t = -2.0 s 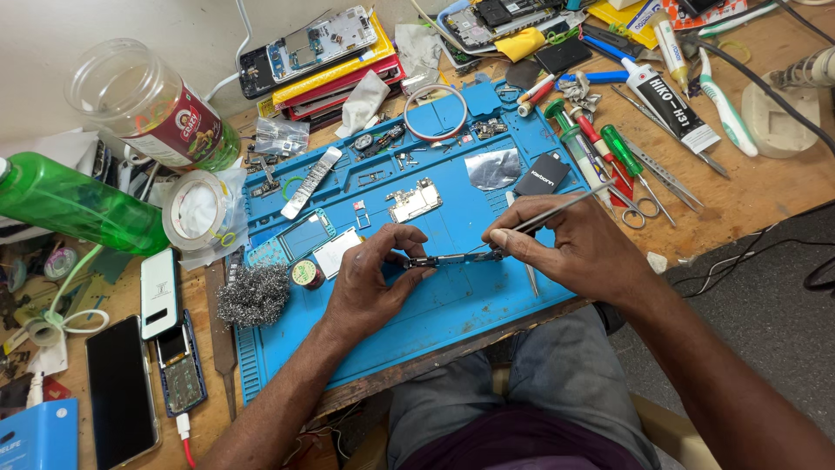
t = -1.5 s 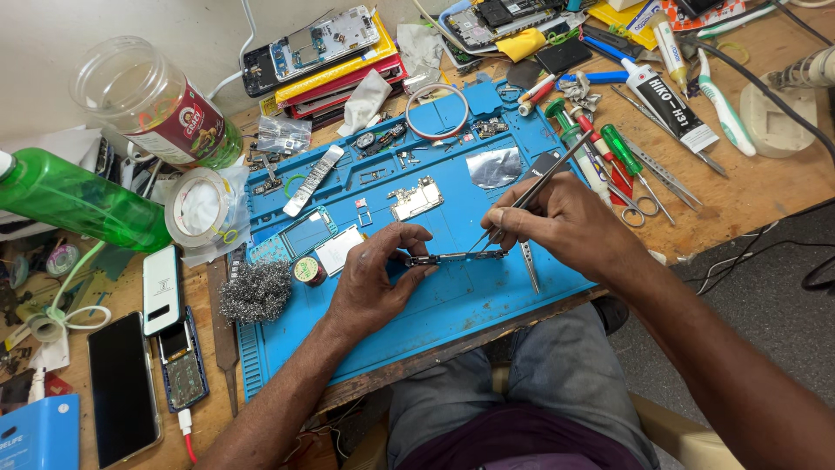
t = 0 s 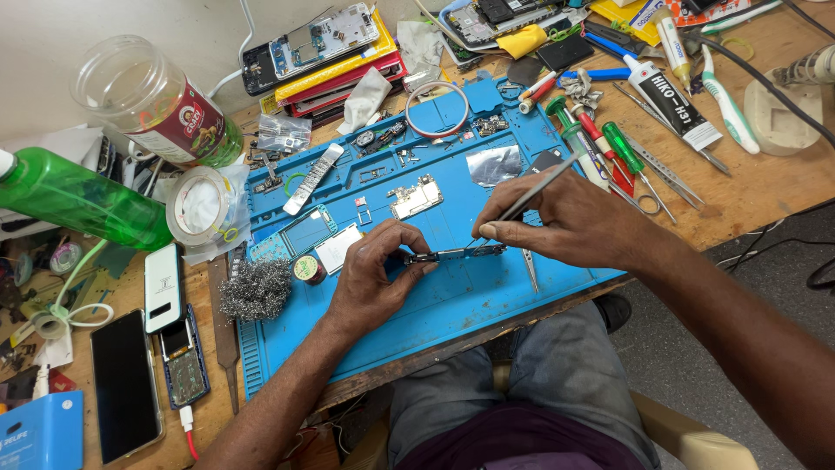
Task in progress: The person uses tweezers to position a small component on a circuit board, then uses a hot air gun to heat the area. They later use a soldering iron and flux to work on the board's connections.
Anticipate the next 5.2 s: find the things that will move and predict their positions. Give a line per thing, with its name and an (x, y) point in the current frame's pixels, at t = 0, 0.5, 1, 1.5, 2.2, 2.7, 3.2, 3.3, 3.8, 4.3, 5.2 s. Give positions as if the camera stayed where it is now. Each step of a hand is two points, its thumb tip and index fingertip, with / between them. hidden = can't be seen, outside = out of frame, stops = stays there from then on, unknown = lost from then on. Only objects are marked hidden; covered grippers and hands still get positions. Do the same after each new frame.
plain silver tweezers: (527, 198) (511, 192) (512, 194) (505, 177) (569, 234) (554, 243) (552, 238) (552, 237) (545, 229) (547, 214) (552, 235)
left hand: (434, 268)/(426, 257) (436, 269)/(425, 258) (436, 269)/(425, 257) (436, 269)/(423, 258) (438, 258)/(432, 230) (438, 255)/(435, 236) (439, 254)/(436, 235) (439, 254)/(436, 235) (441, 255)/(435, 238) (439, 253)/(436, 236) (440, 263)/(426, 220)
right hand: (488, 237)/(482, 234) (482, 220)/(481, 225) (480, 223)/(481, 225) (476, 219)/(478, 228) (519, 243)/(510, 228) (504, 246)/(496, 235) (500, 244)/(492, 233) (501, 243)/(493, 232) (502, 246)/(488, 230) (507, 236)/(494, 219) (521, 246)/(511, 232)

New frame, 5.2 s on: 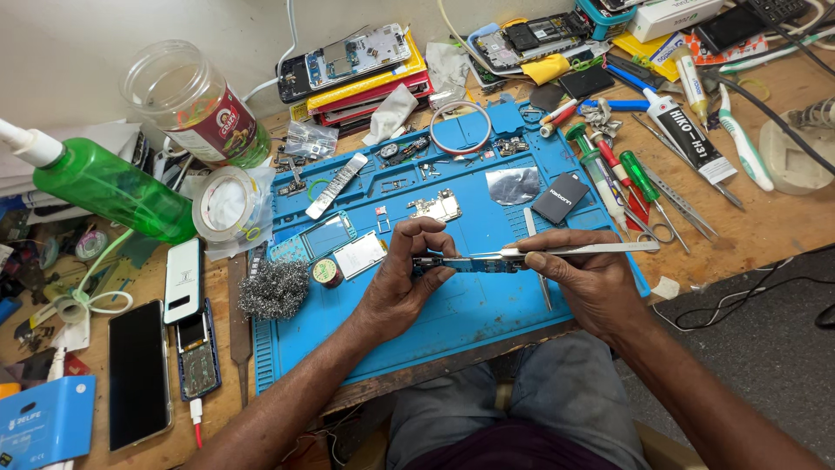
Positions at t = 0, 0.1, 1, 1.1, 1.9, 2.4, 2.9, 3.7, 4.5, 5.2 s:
blue phone circuit board: (470, 264) (470, 265) (473, 273) (475, 274) (435, 263) (418, 260) (433, 275) (437, 281) stops
plain silver tweezers: (569, 251) (567, 251) (580, 262) (578, 257) (618, 239) (582, 226) (547, 213) stops
perforated metal tweezers: (536, 248) (536, 248) (536, 248) (536, 248) (536, 248) (536, 248) (551, 245) (511, 259) (506, 254) (504, 250)
left hand: (453, 273)/(443, 229) (453, 276)/(446, 229) (455, 281)/(453, 238) (456, 284)/(455, 242) (417, 276)/(412, 250) (396, 272)/(396, 236) (416, 301)/(415, 251) (419, 303)/(417, 258) (420, 301)/(415, 261) (418, 295)/(413, 259)
right hand: (534, 262)/(524, 247) (535, 262)/(525, 248) (539, 278)/(529, 263) (539, 275)/(530, 261) (550, 247)/(540, 230) (608, 214)/(592, 180) (557, 258)/(548, 201) (491, 268)/(507, 256) (489, 263)/(504, 251) (483, 261)/(490, 254)

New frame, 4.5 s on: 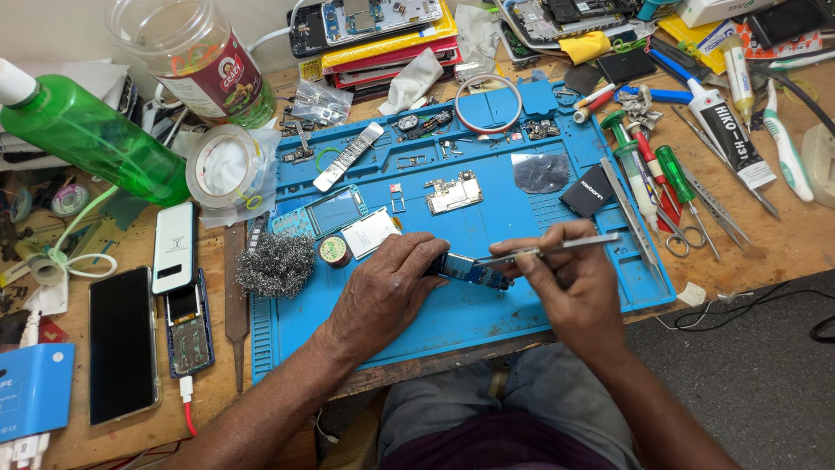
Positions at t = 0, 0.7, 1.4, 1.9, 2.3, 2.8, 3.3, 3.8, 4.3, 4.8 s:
perforated metal tweezers: (548, 248) (545, 243) (541, 235) (545, 263) (541, 242) (539, 242) (539, 236) (558, 234) (572, 262) (632, 220)
left hand: (444, 288)/(444, 246) (443, 281)/(442, 244) (442, 281)/(442, 243) (442, 282)/(442, 242) (442, 282)/(443, 244) (438, 279)/(446, 243) (434, 275)/(453, 245) (442, 282)/(445, 236) (444, 280)/(459, 228) (447, 273)/(474, 230)
right hand: (524, 255)/(542, 244) (519, 252)/(526, 245) (516, 248)/(516, 247) (512, 273)/(519, 264) (513, 250)/(515, 249) (513, 251)/(517, 246) (514, 246)/(516, 244) (531, 240)/(539, 233) (575, 262)/(540, 240) (677, 255)/(654, 221)

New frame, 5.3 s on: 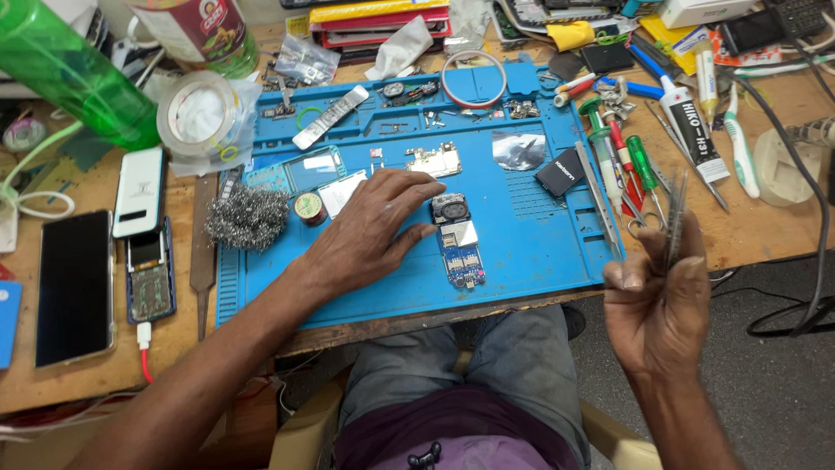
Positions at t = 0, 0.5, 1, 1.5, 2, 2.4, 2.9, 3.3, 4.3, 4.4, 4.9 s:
perforated metal tweezers: (675, 222) outside outside outside (725, 261) (573, 276) (495, 240) stops
black hot air gun: hidden hidden outside outside (673, 78) (516, 103) (446, 107) (447, 110) (475, 137) stops
left hand: (426, 243)/(435, 196) (491, 338)/(506, 283) (573, 344)/(611, 282) unknown
right hand: (697, 268)/(678, 229) outside outside unknown

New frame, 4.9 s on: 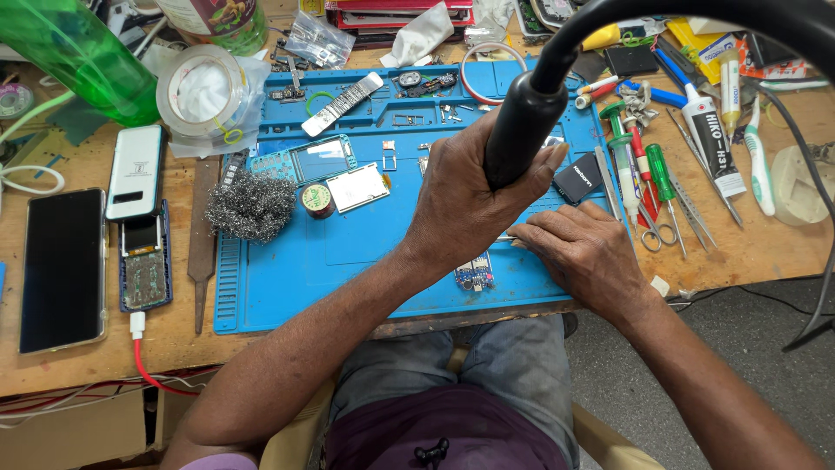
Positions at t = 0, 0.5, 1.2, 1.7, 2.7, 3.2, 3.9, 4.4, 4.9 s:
black hot air gun: (521, 131) (513, 126) (513, 126) (507, 126) (512, 125) (514, 125) (515, 123) (509, 121) (508, 120)
left hand: (561, 158)/(537, 155) (558, 153)/(525, 160) (559, 153)/(525, 163) (553, 150)/(524, 153) (554, 149)/(526, 154) (558, 150)/(527, 157) (560, 150)/(527, 152) (554, 146)/(524, 150) (552, 143)/(522, 148)

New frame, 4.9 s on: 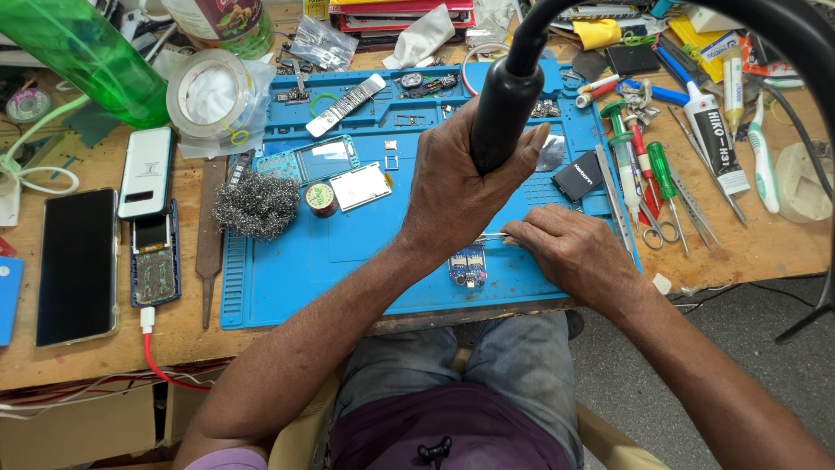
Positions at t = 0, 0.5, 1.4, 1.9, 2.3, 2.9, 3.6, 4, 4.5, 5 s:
perforated metal tweezers: (497, 235) (496, 237) (510, 243) (510, 243) (511, 239) (520, 239) (518, 237) stops
left hand: (545, 140)/(517, 145) (542, 137)/(516, 142) (560, 139)/(538, 139) (560, 140)/(537, 140) (560, 139)/(534, 142) (560, 135)/(536, 135) stops
right hand: (519, 247)/(511, 229) (519, 248)/(508, 229) (524, 252)/(519, 240) (522, 250)/(518, 242) (518, 244)/(518, 239) (518, 244)/(524, 241) (516, 245)/(526, 242) (517, 244)/(526, 241) (513, 240)/(521, 238) (509, 243)/(516, 240)

